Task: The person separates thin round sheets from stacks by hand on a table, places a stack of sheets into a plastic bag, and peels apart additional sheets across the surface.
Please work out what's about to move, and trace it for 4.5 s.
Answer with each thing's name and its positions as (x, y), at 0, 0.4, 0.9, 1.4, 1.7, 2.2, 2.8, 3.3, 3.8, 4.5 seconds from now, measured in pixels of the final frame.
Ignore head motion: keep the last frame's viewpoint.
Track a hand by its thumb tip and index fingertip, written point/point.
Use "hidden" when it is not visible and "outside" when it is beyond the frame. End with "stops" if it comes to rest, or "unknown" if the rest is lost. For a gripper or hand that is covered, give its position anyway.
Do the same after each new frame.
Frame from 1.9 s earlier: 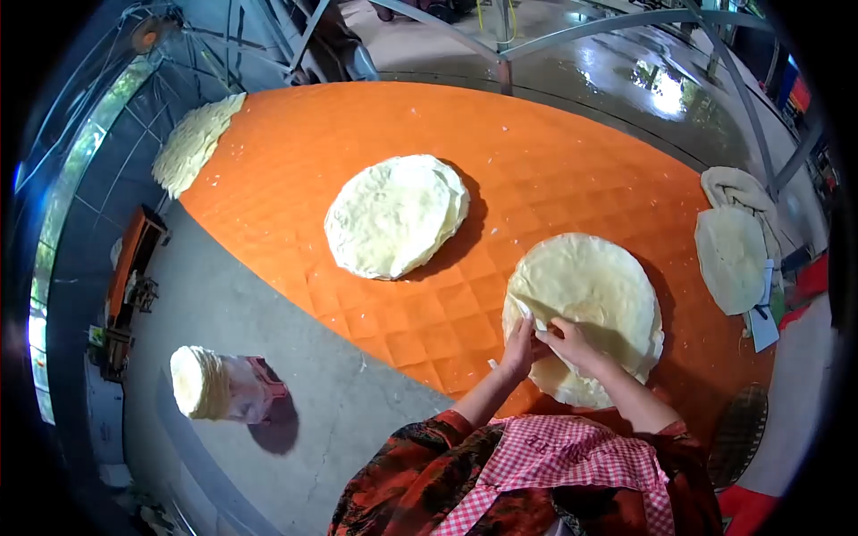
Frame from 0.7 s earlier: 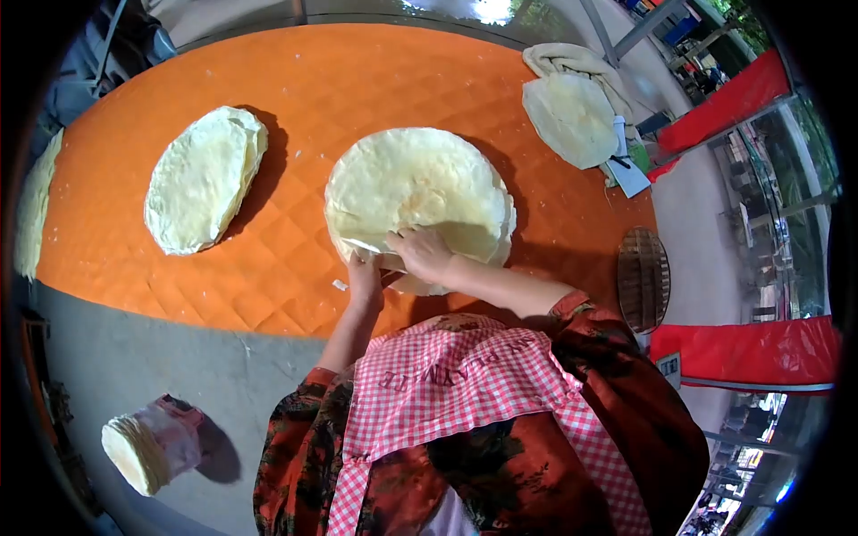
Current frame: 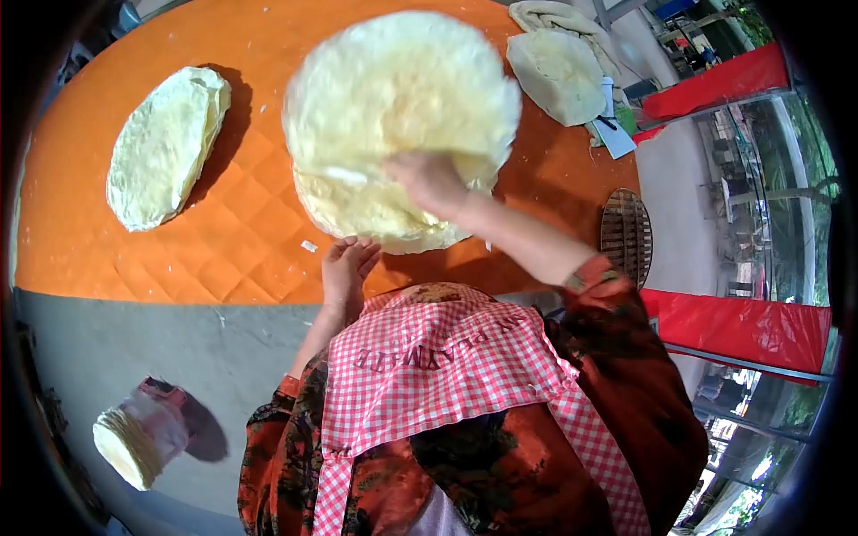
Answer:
bunch of thin round sheets: (402, 110) (396, 144) (395, 146) (395, 145) (392, 146) outside (385, 142) (391, 144) (406, 118) (416, 72)
left hand: (357, 243)/(358, 239) (367, 247)/(359, 237) (380, 229)/(375, 216) (385, 227)/(369, 210) (384, 217)/(367, 208) (384, 220)/(365, 210) (354, 223)/(352, 229) (351, 206)/(355, 210) (375, 242)/(372, 239) (439, 171)/(425, 160)
right hand: (406, 174)/(382, 170) (410, 201)/(397, 188) (404, 206)/(388, 193) (402, 206)/(391, 187) (398, 215)/(387, 183) outside (404, 205)/(390, 189) (408, 223)/(388, 191) (435, 180)/(410, 175) (456, 60)/(450, 49)

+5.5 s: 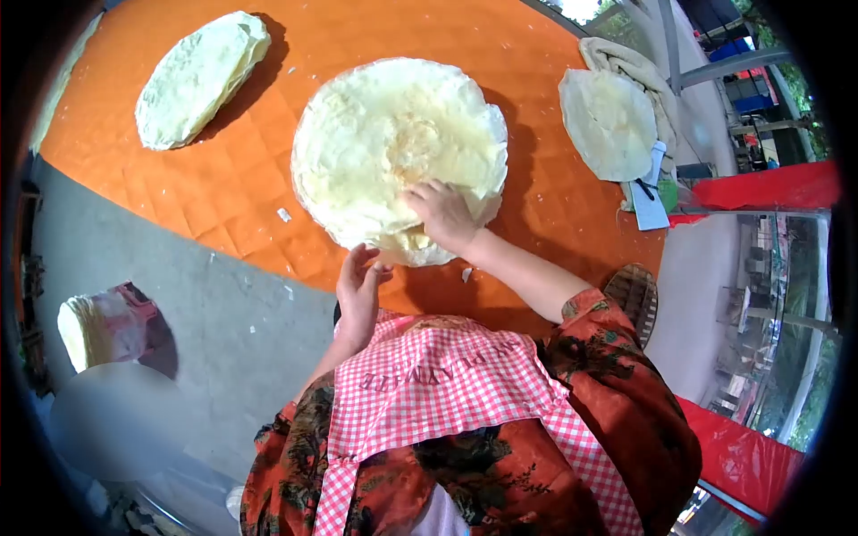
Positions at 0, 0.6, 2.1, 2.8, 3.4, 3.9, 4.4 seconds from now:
bunch of thin round sheets: (399, 147) (398, 132) (378, 58) (396, 130) (389, 143) (407, 75) outside
left hand: (377, 264)/(369, 248) (354, 257)/(350, 249) (327, 229)/(321, 217) (343, 223)/(347, 217) (354, 226)/(358, 201) (369, 220)/(354, 191) (368, 219)/(352, 190)
right hand: (415, 207)/(404, 199) (425, 178)/(410, 169) (451, 99)/(427, 81) (408, 189)/(403, 179) (379, 241)/(383, 191) (478, 39)/(464, 26) outside

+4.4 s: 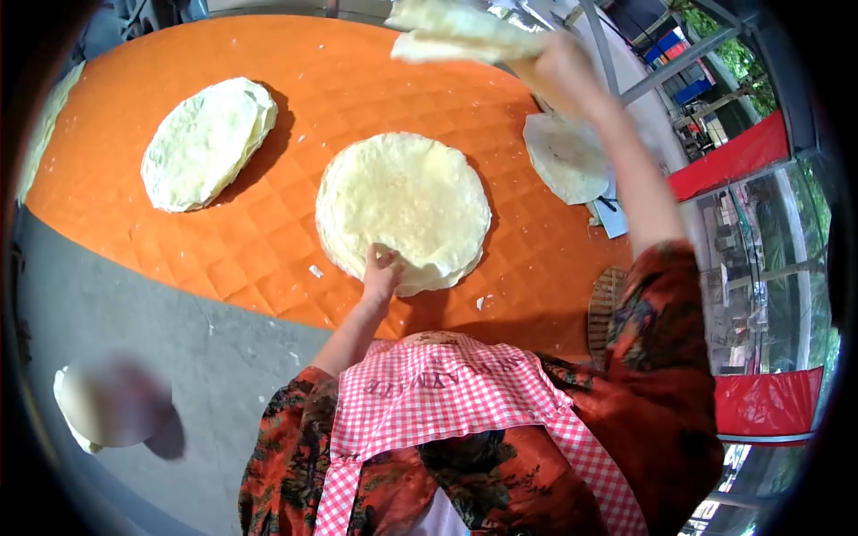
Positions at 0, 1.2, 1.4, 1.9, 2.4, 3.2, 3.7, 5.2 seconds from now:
bunch of thin round sheets: (469, 33) (411, 161) (433, 151) (413, 194) (409, 193) (417, 177) (418, 201) (420, 196)
left hand: (399, 265)/(376, 243) (366, 257)/(362, 251) (358, 265)/(346, 254) (378, 275)/(379, 270) (385, 265)/(383, 252) (386, 270)/(383, 268) (412, 292)/(406, 282) (397, 279)/(389, 274)
right hand: (531, 59)/(519, 46) (435, 193)/(438, 182) (455, 193)/(443, 179) (425, 246)/(417, 240) (416, 242)/(425, 228) (434, 222)/(428, 207) (426, 257)/(418, 247) (435, 252)/(427, 250)

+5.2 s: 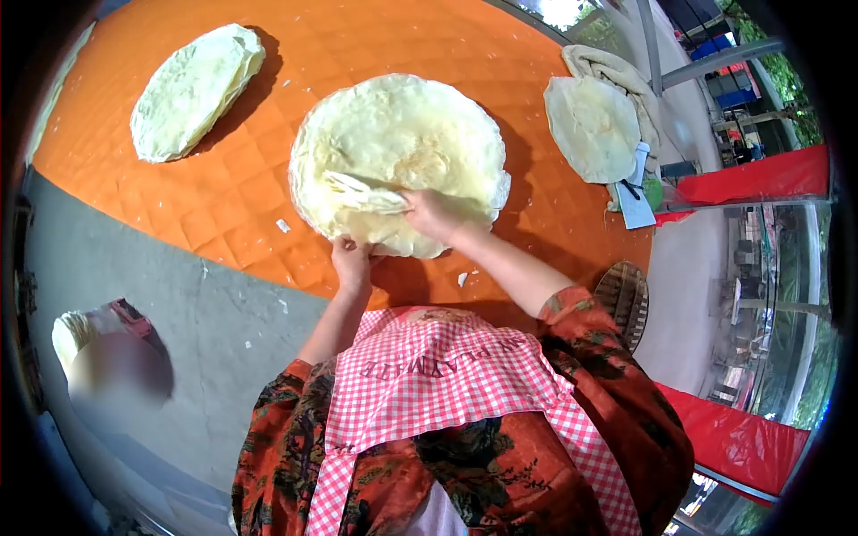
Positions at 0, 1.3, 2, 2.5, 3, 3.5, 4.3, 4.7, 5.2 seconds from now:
bunch of thin round sheets: (399, 150) (397, 155) (400, 161) (407, 194) (399, 198) (407, 200) (396, 196) (386, 193) (348, 173)
left hand: (368, 241)/(360, 235) (372, 251)/(361, 250) (369, 241)/(365, 238) (307, 233)/(345, 223) (346, 260)/(354, 247) (348, 261)/(347, 247) (353, 262)/(353, 242) (351, 264)/(348, 238) (363, 259)/(344, 219)
right hand: (410, 217)/(402, 213) (410, 215)/(396, 207) (409, 252)/(401, 211) (404, 271)/(391, 254) (480, 198)/(493, 190) (490, 172)/(502, 158) (405, 187)/(401, 178) (339, 157)/(324, 150) (284, 202)/(321, 175)

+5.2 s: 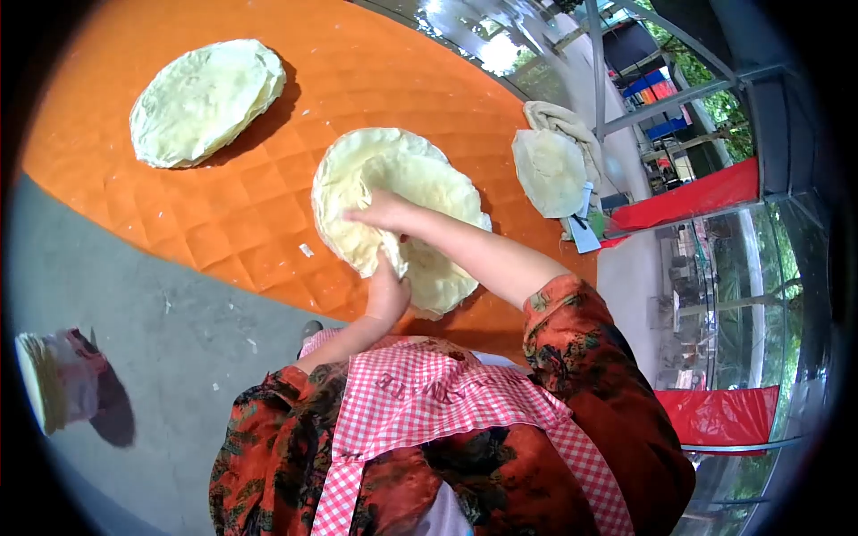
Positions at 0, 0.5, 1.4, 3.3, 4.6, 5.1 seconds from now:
bunch of thin round sheets: (382, 204) (494, 199) (422, 237) (510, 277) stops
stack of thin round sheets: hidden (367, 192) hidden (407, 202) (493, 118) (479, 111)
left hand: (401, 278)/(383, 243) (384, 251)/(384, 253) (358, 240)/(359, 232) (319, 219)/(317, 212) (362, 249)/(359, 227) (336, 247)/(322, 235)
right hand: (348, 220)/(371, 201) (542, 162)/(526, 130) (483, 250)/(483, 246) (354, 260)/(366, 233) (547, 81)/(540, 81) (467, 160)/(457, 159)

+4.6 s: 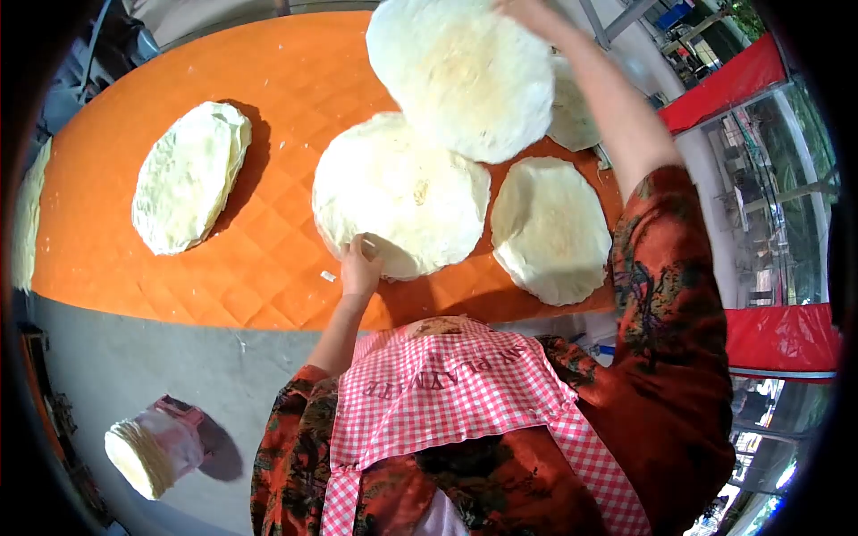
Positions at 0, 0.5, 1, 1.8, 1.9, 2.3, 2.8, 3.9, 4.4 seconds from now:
stack of thin round sheets: (461, 74) (426, 83) (391, 192) (388, 193) (391, 193) (400, 184) (397, 245) (574, 238) (568, 234)
left hand: (377, 259)/(367, 238) (353, 265)/(338, 257) (359, 256)/(362, 251) (342, 256)/(339, 250) (342, 250)/(344, 246) (334, 233)/(346, 228) (317, 264)/(325, 253) (515, 217)/(512, 210) (540, 232)/(544, 198)
right hand: (499, 10)/(492, 14) (432, 144)/(424, 145) (387, 258)/(373, 236) (392, 251)/(378, 235) (392, 259)/(383, 238) (392, 235)/(385, 232) (467, 242)/(465, 230) (617, 263)/(617, 255) (599, 245)/(616, 228)

